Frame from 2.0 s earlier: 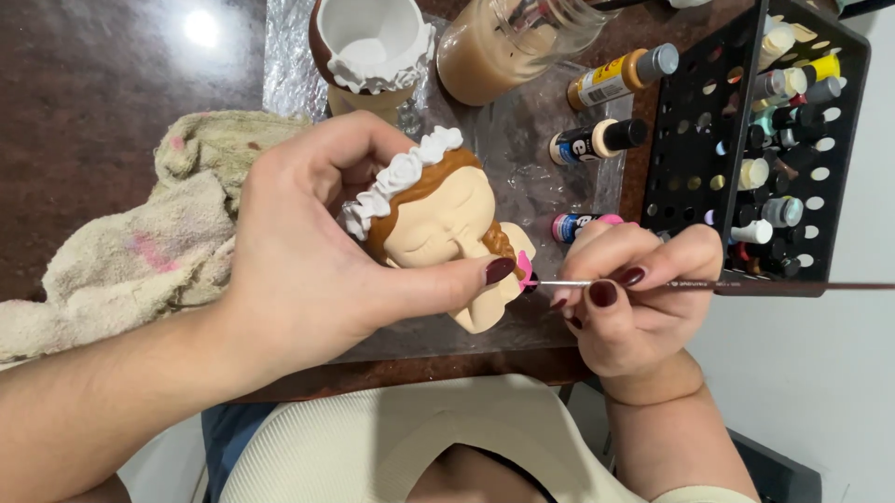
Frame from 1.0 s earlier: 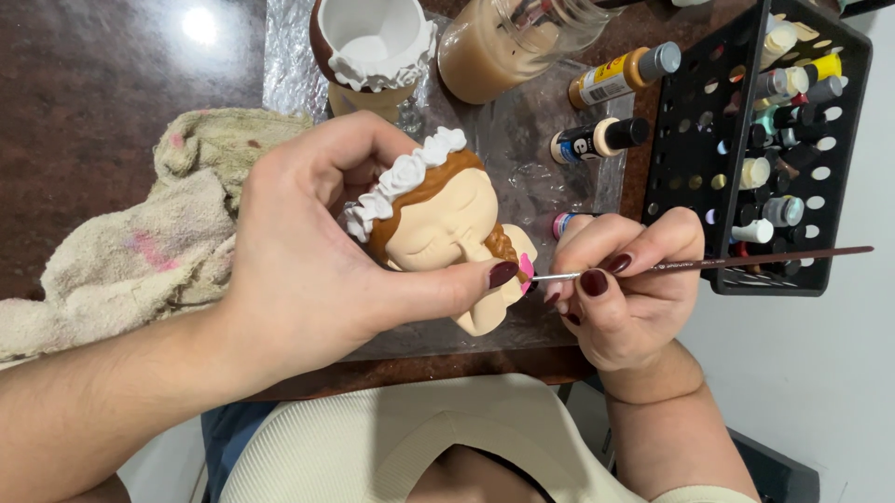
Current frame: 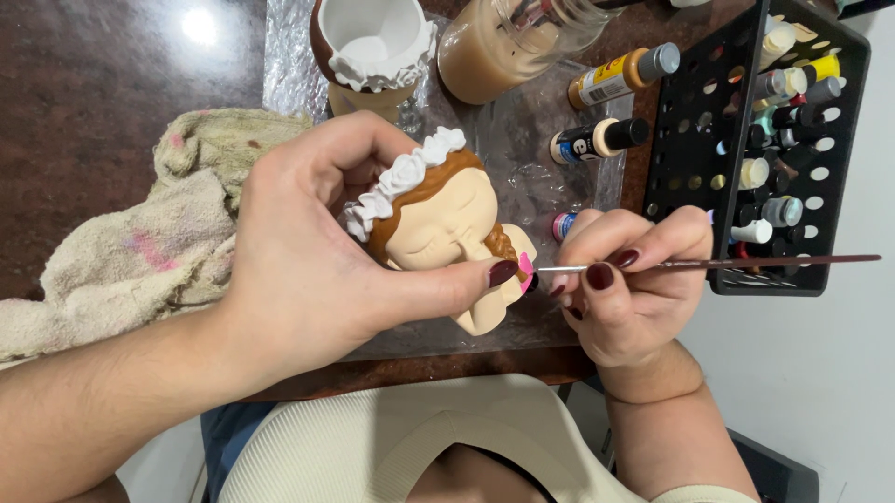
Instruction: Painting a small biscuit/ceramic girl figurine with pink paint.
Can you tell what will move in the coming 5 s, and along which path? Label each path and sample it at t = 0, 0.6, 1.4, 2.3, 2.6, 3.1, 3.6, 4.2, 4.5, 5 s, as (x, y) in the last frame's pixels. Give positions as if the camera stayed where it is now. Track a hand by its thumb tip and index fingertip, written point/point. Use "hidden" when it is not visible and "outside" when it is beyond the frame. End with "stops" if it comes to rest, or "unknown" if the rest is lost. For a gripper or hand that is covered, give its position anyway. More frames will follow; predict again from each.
ceramic girl figurine with brown braid and white flower crown: (443, 225) (444, 225) (443, 226) (443, 225) (442, 226) (451, 227) (474, 250) stops
thin paintbrush with dark red handle: (706, 264) (700, 283) (702, 276) (702, 274) (701, 268) (726, 363) (667, 424) (667, 427) (664, 427) (655, 433)
left hand: (481, 266)/(439, 193) (480, 265)/(439, 193) (478, 267)/(436, 195) (482, 266)/(439, 194) (480, 267)/(437, 195) (476, 281)/(446, 182) (463, 331)/(463, 203) (470, 337)/(473, 210) (469, 335)/(463, 221) (466, 341)/(469, 213)
right hand: (598, 275)/(635, 261) (583, 291)/(637, 274) (589, 282)/(640, 267) (594, 277)/(646, 260) (591, 271)/(643, 254) (615, 315)/(694, 316) (557, 348)/(623, 371) (552, 358)/(632, 378) (552, 351)/(630, 377) (548, 357)/(618, 374)

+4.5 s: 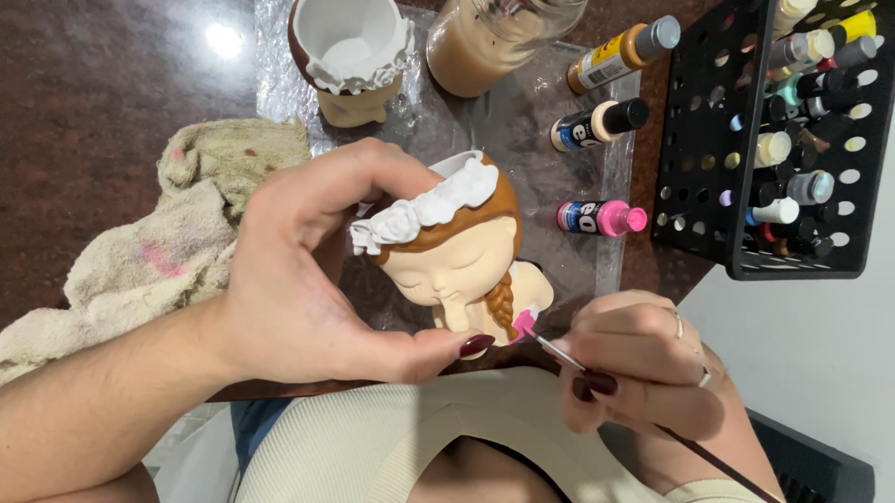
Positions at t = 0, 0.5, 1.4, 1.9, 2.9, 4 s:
thin paintbrush with dark red handle: (663, 428) (656, 433) (658, 439) (653, 443) (661, 436) (738, 426)
right hand: (548, 350)/(626, 375) (546, 355)/(615, 372) (542, 370)/(619, 383) (544, 383)/(612, 390) (546, 390)/(621, 384) (616, 350)/(671, 350)

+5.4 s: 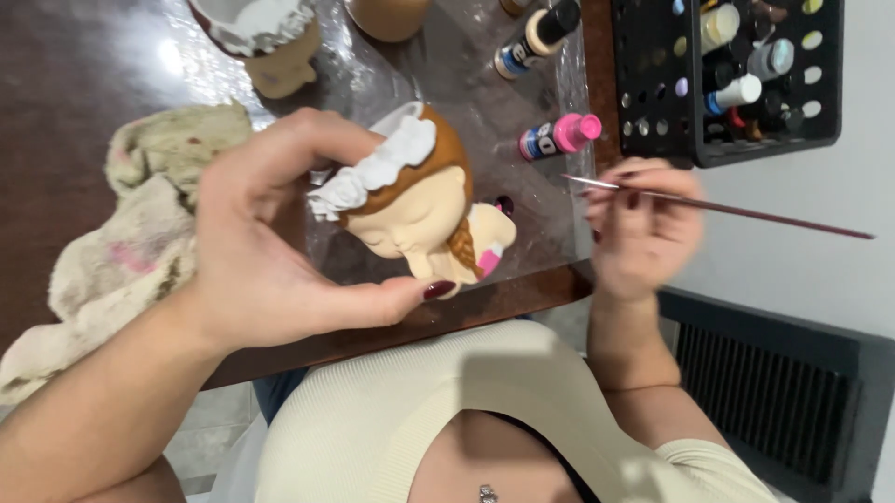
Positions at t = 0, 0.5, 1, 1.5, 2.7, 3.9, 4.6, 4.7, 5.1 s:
ceramic girl figurine with brown braid and white flower crown: (415, 203) (401, 213) (394, 210) (401, 214) (399, 226) stops
thin paintbrush with dark red handle: (716, 207) (724, 338) (682, 343) (670, 357) (666, 360) stops
left hand: (412, 281)/(386, 168) (384, 295)/(367, 174) (387, 288)/(363, 175) (391, 302)/(372, 188) (395, 314)/(374, 197) stops
right hand: (630, 189)/(635, 179) (601, 294)/(630, 264) (551, 283)/(577, 279) (542, 296)/(566, 299) (539, 305)/(561, 300) (551, 309)/(570, 306) (545, 306)/(567, 304) (547, 304)/(557, 302) (550, 302)/(570, 298)

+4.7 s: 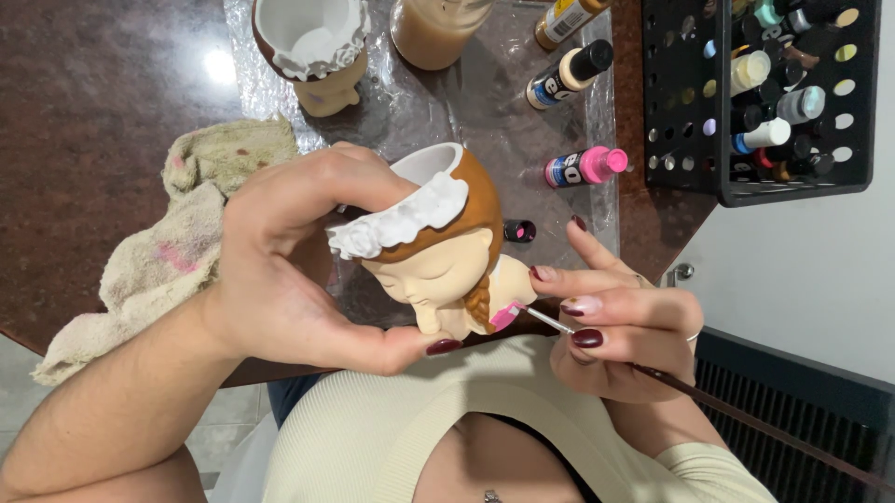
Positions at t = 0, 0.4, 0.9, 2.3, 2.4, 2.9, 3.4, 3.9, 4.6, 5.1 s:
ceramic girl figurine with brown braid and white flower crown: (438, 246) (439, 248) (438, 248) (433, 240) (432, 240) (431, 239) (425, 194) (430, 196) (443, 227) (443, 232)
thin paintbrush with dark red handle: (695, 393) (697, 397) (697, 396) (694, 408) (689, 403) (698, 394) (746, 280) (618, 244) (721, 345) (701, 351)
left hand: (427, 328)/(416, 218) (429, 330)/(418, 220) (427, 330)/(416, 220) (420, 326)/(416, 205) (419, 328)/(415, 205) (420, 326)/(413, 201) (424, 263)/(387, 161) (435, 248)/(398, 155) (441, 289)/(424, 192) (442, 296)/(425, 196)
right hand: (575, 329)/(585, 328) (577, 328)/(598, 325) (573, 322)/(588, 324) (577, 356)/(594, 346) (578, 354)/(578, 342) (595, 362)/(588, 346) (636, 255)/(635, 256) (541, 227)/(551, 225) (634, 316)/(651, 312) (615, 324)/(623, 309)

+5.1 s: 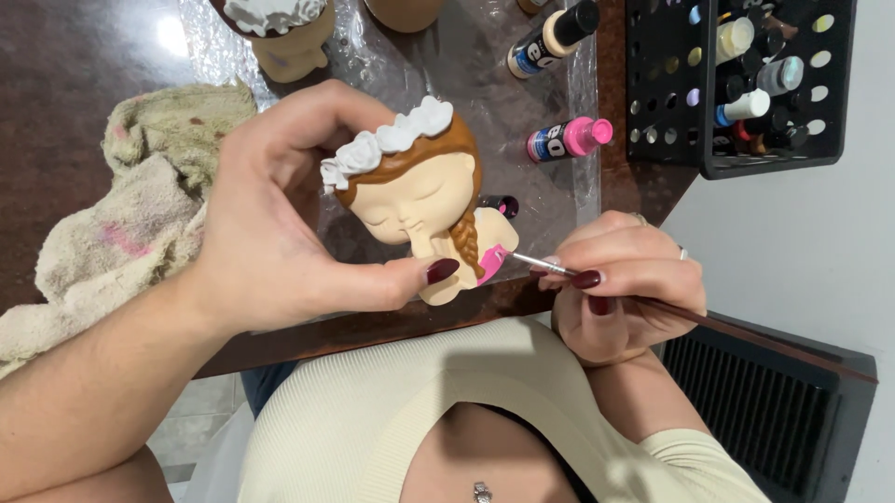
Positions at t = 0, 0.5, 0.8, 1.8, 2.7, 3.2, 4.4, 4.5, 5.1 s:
ceramic girl figurine with brown braid and white flower crown: (418, 197) (416, 197) (416, 198) (416, 198) (415, 200) (417, 201) (394, 169) (392, 164) (399, 247)
thin paintbrush with dark red handle: (682, 313) (682, 314) (685, 315) (688, 314) (684, 310) (690, 310) (556, 226) (549, 230) (500, 169)
left hand: (419, 265)/(397, 159) (417, 267)/(395, 161) (416, 266)/(397, 153) (418, 268)/(396, 165) (417, 271)/(398, 154) (417, 269)/(399, 156) (398, 245)/(338, 144) (398, 247)/(338, 146) (313, 253)/(343, 236)
right hand: (597, 289)/(605, 275) (591, 279)/(606, 277) (590, 281)/(605, 278) (593, 281)/(606, 279) (587, 274)/(605, 277) (594, 284)/(605, 276) (441, 289)/(541, 157) (440, 264)/(537, 154) (473, 255)/(454, 156)

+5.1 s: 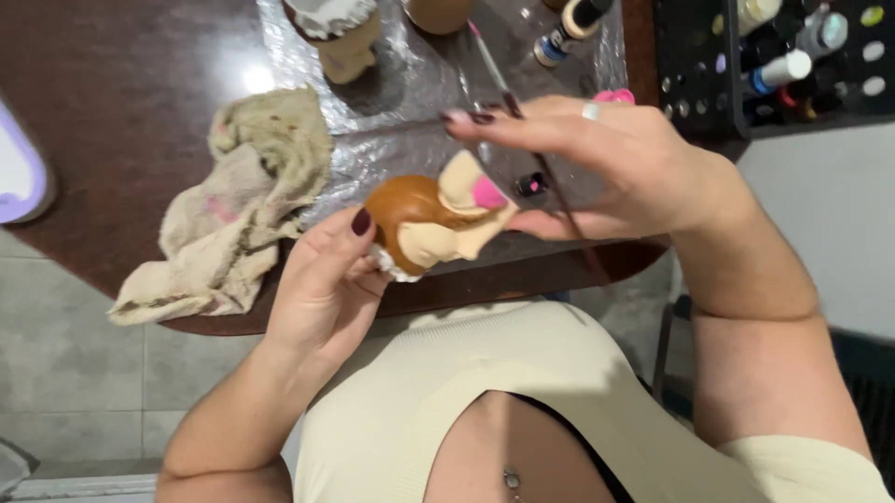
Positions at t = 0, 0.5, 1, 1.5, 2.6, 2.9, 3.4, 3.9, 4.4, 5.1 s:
ceramic girl figurine with brown braid and white flower crown: (436, 217) (403, 213) (407, 205) (405, 216) (422, 245) stops
thin paintbrush with dark red handle: (526, 133) (682, 192) (648, 185) (740, 179) (586, 270) (581, 270) (580, 270) (582, 270) (585, 268) (588, 258)
left hand: (361, 227)/(387, 213) (317, 264)/(363, 230) (388, 287)/(371, 228) (379, 297)/(371, 232) (380, 298)/(386, 249) stops
right hand: (504, 219)/(481, 119) (611, 182)/(593, 186) (578, 176)/(571, 186) (703, 171)/(685, 167) (517, 239)/(544, 249) (512, 239)/(539, 246) (509, 240)/(537, 245) (512, 242)/(535, 246) (512, 242)/(538, 246) (520, 230)/(546, 236)

